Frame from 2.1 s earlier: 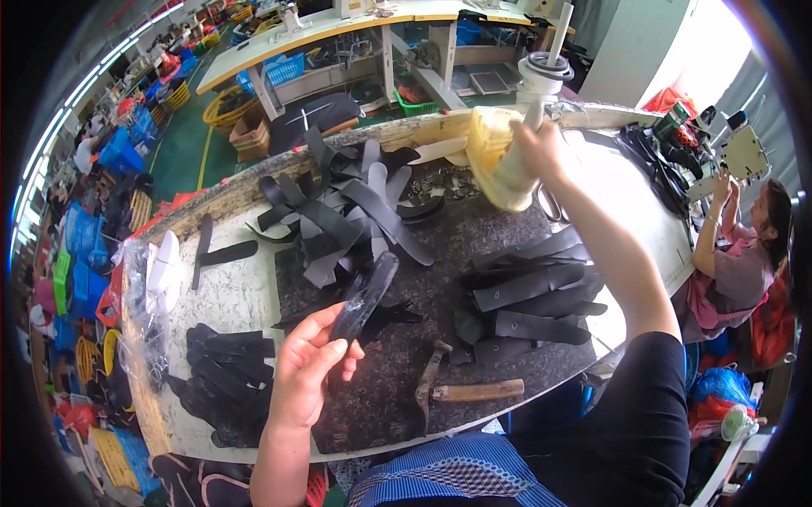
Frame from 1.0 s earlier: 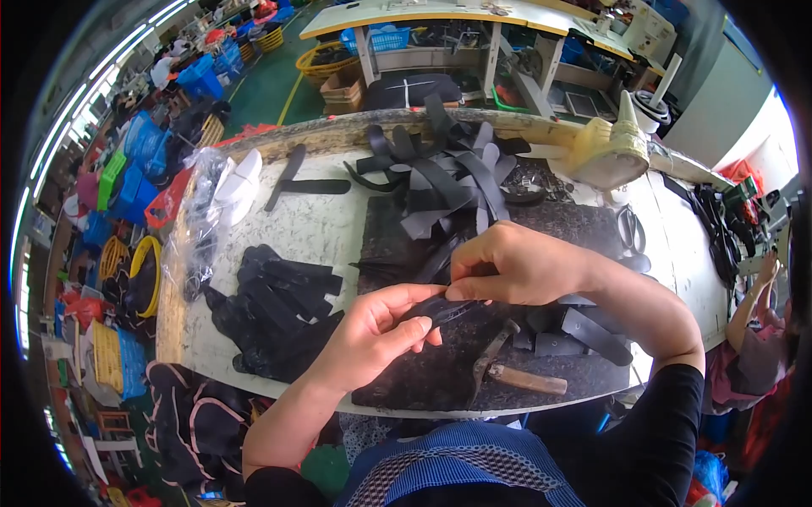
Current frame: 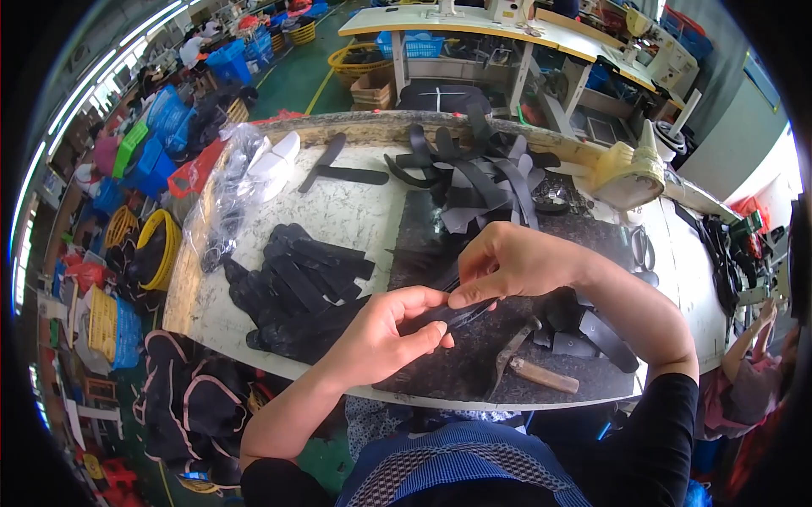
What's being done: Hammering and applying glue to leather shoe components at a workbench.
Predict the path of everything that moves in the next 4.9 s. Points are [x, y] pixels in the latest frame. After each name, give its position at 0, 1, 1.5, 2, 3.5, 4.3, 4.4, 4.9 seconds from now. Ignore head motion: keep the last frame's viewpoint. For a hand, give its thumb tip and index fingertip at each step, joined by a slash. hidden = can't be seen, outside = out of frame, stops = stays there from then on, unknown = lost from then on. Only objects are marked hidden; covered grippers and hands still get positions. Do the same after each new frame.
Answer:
wooden-handled cobbler's hammer: [525, 369] [525, 369] [525, 369] [525, 369] [525, 369] [556, 360] [540, 361] [535, 359]
narrow black leather strip: [454, 313] [340, 198] stops
black leather strip: hidden [340, 258] [341, 257] [332, 262] hidden [485, 350] [484, 352] [481, 356]
left hand: [445, 329]/[458, 307] [310, 240]/[312, 229] [324, 273]/[328, 263] [327, 269]/[315, 244] [420, 382]/[424, 383] [479, 348]/[483, 339] [479, 348]/[484, 339] [472, 358]/[485, 347]
right hand: [452, 301]/[480, 298] [413, 249]/[414, 240] [367, 269]/[375, 251] [372, 271]/[370, 260] [584, 373]/[586, 373] [545, 380]/[550, 370] [534, 382]/[540, 369] [536, 367]/[543, 356]

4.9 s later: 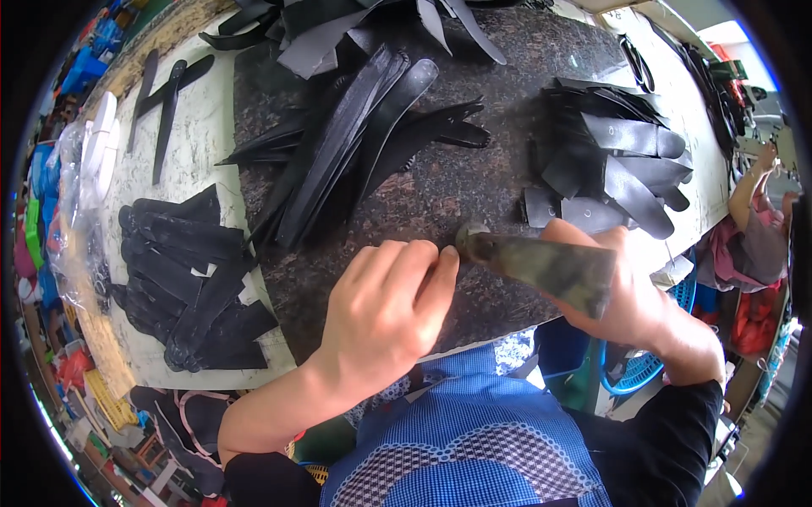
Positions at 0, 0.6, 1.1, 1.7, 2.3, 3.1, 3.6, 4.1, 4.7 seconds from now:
wooden-handled cobbler's hammer: [546, 266] [552, 257] [546, 226] [543, 269] [495, 298] [465, 309] [436, 330] [411, 357] [461, 274]
black leather strip: [445, 271] [443, 281] [429, 286] [417, 281] [406, 289] [388, 299] [391, 297] [397, 291] [391, 308]
left hand: [431, 280]/[447, 257] [411, 298]/[425, 277] [404, 300]/[409, 291] [396, 309]/[403, 285] [364, 335]/[372, 311] [346, 346]/[338, 334] [346, 350]/[332, 341] [352, 354]/[335, 348] [345, 345]/[331, 344]
right hand: [545, 271]/[555, 253] [527, 296]/[537, 278] [517, 265]/[519, 251] [510, 294]/[514, 276] [481, 306]/[475, 293] [446, 325]/[445, 304] [421, 337]/[424, 315] [412, 353]/[414, 326] [459, 303]/[439, 282]

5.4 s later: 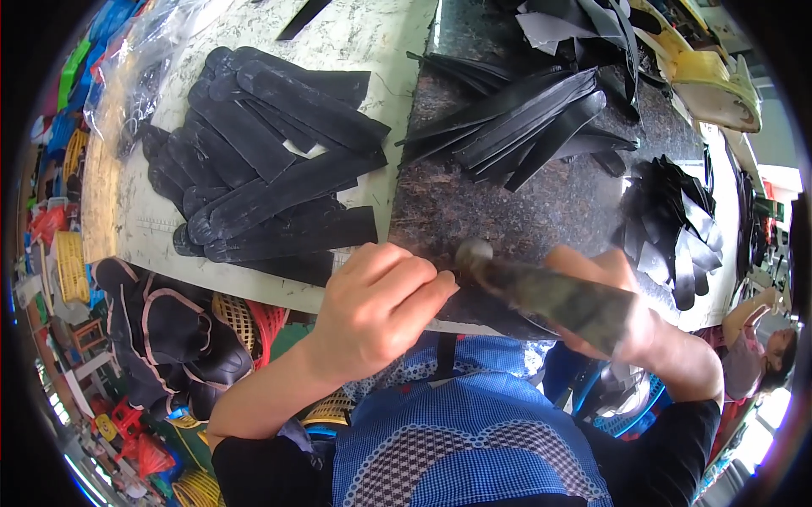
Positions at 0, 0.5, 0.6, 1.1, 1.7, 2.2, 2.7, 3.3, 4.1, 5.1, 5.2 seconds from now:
wooden-handled cobbler's hammer: [553, 298] [551, 313] [529, 327] [542, 318] [539, 318] [537, 321] [611, 260] [560, 306] [607, 267] [658, 207] [614, 254]
black leather strip: [495, 313] [482, 310] [472, 316] [478, 314] [478, 319] [474, 325] [465, 317] [452, 346] [435, 312] [506, 243] [517, 237]
left hand: [436, 295]/[446, 282] [438, 301]/[445, 288] [440, 298]/[443, 286] [443, 288]/[453, 276] [442, 293]/[447, 284] [451, 297]/[448, 283] [467, 276]/[474, 269] [465, 297]/[486, 272] [510, 239]/[523, 228] [513, 243]/[527, 238] [519, 237]/[533, 227]
right hand: [534, 306]/[552, 289] [531, 306]/[547, 289] [522, 315]/[539, 300] [537, 315]/[553, 294] [529, 312]/[551, 294] [535, 312]/[549, 295] [574, 285]/[587, 268] [556, 307]/[576, 296] [596, 284]/[605, 263] [624, 234]/[620, 225] [597, 274]/[600, 256]

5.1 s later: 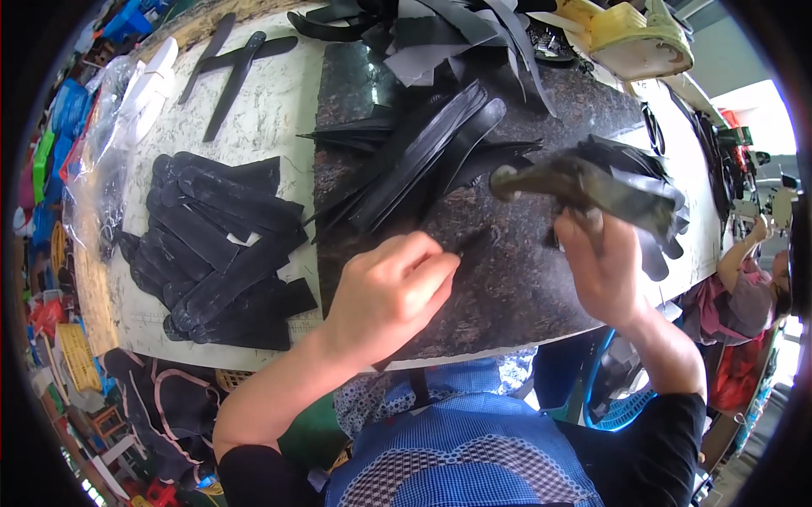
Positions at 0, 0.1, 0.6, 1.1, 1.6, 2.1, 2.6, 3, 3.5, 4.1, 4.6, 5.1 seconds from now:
wooden-handled cobbler's hammer: [586, 193] [552, 254] [533, 283] [505, 300] [480, 323] [458, 341] [418, 381] [595, 204] [620, 211] [608, 207] [521, 276] [247, 251]
black leather strip: [444, 273] [454, 263] [448, 278] [451, 268] [448, 269] [441, 274] [436, 279] [453, 267] [424, 213] [378, 131] stops
black leather strip: [237, 279] [237, 279] [237, 279] [237, 279] [237, 279] [237, 279] [237, 279] [237, 279] [237, 279] [246, 274] [205, 241] [142, 224]
black leather strip: hidden hidden hidden hidden hidden hidden hidden hidden hidden hidden [246, 264] [280, 292]
left hand: [443, 274]/[450, 267] [447, 267]/[454, 254] [422, 293]/[430, 276] [397, 320]/[403, 298] [382, 346]/[383, 323] [379, 352]/[370, 342] [376, 357]/[364, 356] [419, 310]/[420, 290] [476, 239]/[453, 231] [268, 282]/[253, 270] [213, 259]/[211, 254] [137, 240]/[165, 252]
right hand: [553, 232]/[550, 224] [539, 279]/[536, 260] [516, 295]/[520, 275] [498, 311]/[495, 291] [485, 327]/[480, 307] [461, 343]/[464, 321] [425, 367]/[447, 345] [590, 231]/[580, 260] [617, 238]/[601, 256] [602, 240]/[591, 242] [498, 316]/[531, 331] [266, 299]/[292, 298]

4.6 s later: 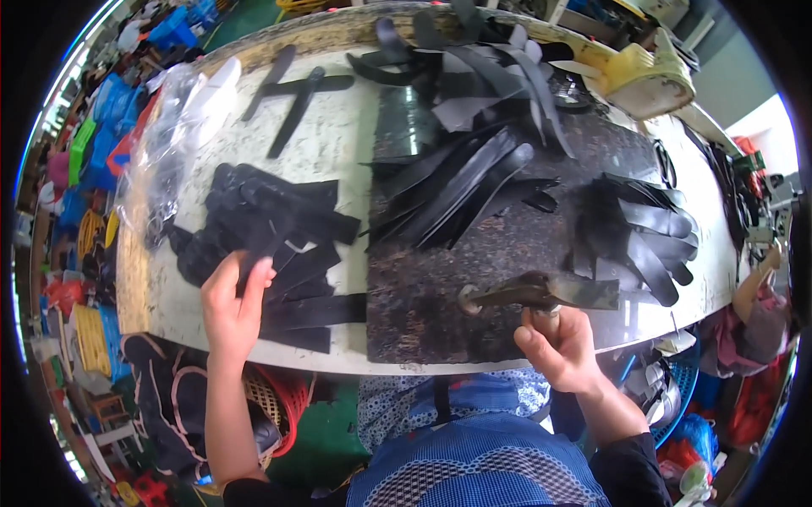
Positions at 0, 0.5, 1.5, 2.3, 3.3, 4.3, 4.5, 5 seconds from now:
wooden-handled cobbler's hammer: [542, 298] [308, 255] [501, 233] [615, 302] [594, 293] [571, 324] [573, 321] [536, 347]
black leather strip: [264, 243] [200, 218] [250, 216] [273, 260] stops
black leather strip: [298, 270] [329, 298] [406, 361] [504, 297] [501, 308] [499, 300] [492, 310] [496, 303]
left hand: [268, 261]/[266, 256] [194, 232]/[218, 249] [243, 238]/[270, 252] [507, 297]/[521, 274] [481, 315]/[497, 297] [471, 322]/[482, 299] [461, 332]/[476, 309] [448, 344]/[456, 326]
right hand: [521, 332]/[550, 348] [319, 299]/[342, 301] [455, 322]/[484, 285] [601, 327]/[593, 316] [571, 322]/[577, 310] [552, 324]/[555, 315] [550, 321]/[553, 315] [535, 338]/[528, 319]

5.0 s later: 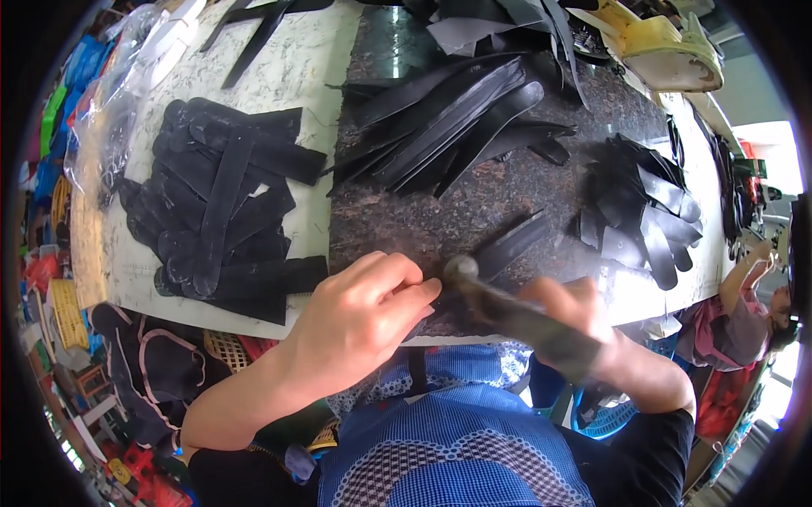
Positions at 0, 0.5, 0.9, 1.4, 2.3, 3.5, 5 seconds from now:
wooden-handled cobbler's hammer: [527, 319] [507, 325] [482, 346] [508, 323] [528, 316] [530, 326] [511, 335]
black leather strip: [482, 264] [476, 265] [474, 267] [499, 274] [470, 319] [473, 336] [455, 342]
left hand: [423, 309]/[433, 289] [403, 326]/[410, 306] [395, 327]/[390, 319] [402, 318]/[402, 306] [406, 323]/[402, 314] [410, 321]/[412, 310] [427, 314]/[428, 308]
right hand: [526, 308]/[519, 286] [500, 325]/[506, 300] [485, 334]/[496, 317] [497, 329]/[500, 307] [493, 338]/[502, 311] [502, 335]/[516, 310] [517, 327]/[528, 308]

